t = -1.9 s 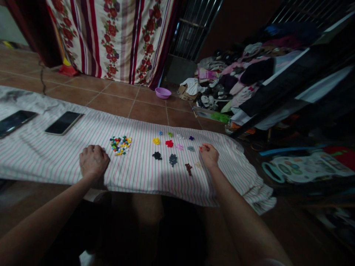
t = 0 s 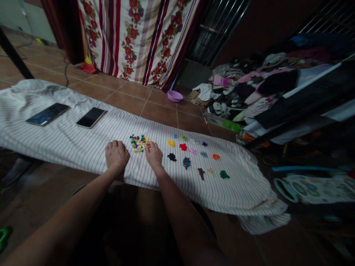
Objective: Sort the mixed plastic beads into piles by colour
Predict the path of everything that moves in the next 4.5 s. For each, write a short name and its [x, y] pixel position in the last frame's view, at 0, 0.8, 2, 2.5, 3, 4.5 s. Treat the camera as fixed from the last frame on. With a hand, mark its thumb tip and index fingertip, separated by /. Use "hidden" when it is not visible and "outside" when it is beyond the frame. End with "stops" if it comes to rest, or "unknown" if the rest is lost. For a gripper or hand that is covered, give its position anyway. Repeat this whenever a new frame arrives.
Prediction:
small yellow bead: [147, 145] [149, 145] [174, 141] [174, 140] hidden hidden
right hand: [147, 146]/[146, 145] [149, 147]/[149, 145] [177, 144]/[173, 141] [177, 142]/[172, 140] [156, 143]/[151, 142] [154, 141]/[154, 139]

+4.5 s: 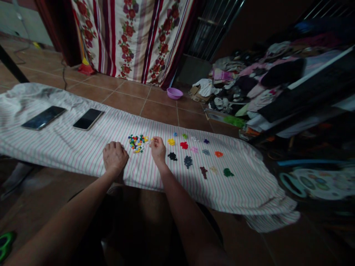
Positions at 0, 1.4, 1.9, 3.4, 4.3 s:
small yellow bead: [153, 140] [173, 137] hidden hidden hidden
right hand: [153, 141]/[153, 139] [176, 140]/[171, 137] [158, 138]/[154, 137] [145, 142]/[144, 143] [144, 144]/[143, 143]

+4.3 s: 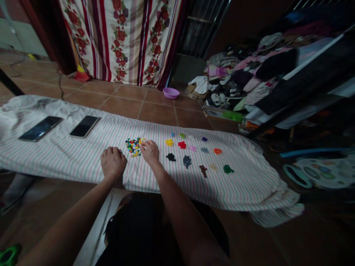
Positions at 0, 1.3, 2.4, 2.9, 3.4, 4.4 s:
small white bead: [141, 143] [198, 137] hidden hidden hidden hidden
right hand: [142, 146]/[141, 146] [200, 137]/[197, 135] unknown

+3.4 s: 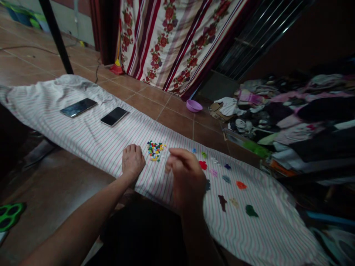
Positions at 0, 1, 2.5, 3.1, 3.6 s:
small white bead: hidden [157, 141] [204, 156] [219, 163] [218, 163]
right hand: [171, 155]/[166, 150] [158, 144]/[156, 143] [204, 160]/[202, 156] [221, 167]/[218, 162] [219, 169]/[217, 160]

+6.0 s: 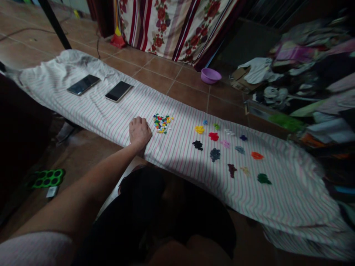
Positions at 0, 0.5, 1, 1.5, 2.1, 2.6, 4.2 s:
small dark green bead: hidden hidden hidden hidden hidden [163, 120] [276, 193]

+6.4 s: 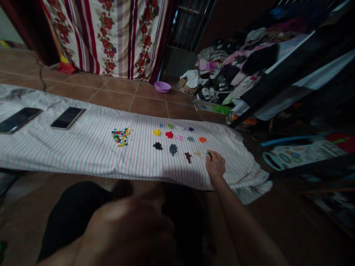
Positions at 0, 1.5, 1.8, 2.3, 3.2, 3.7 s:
small white bead: hidden [132, 137] [134, 137] [137, 138] [185, 134] [185, 127]
left hand: [139, 216]/[156, 205] [103, 142]/[102, 140] stops
right hand: [210, 156]/[208, 152] [134, 140]/[132, 137] [134, 139]/[133, 138] [137, 140]/[137, 138] [185, 135]/[184, 135] [187, 128]/[185, 127]

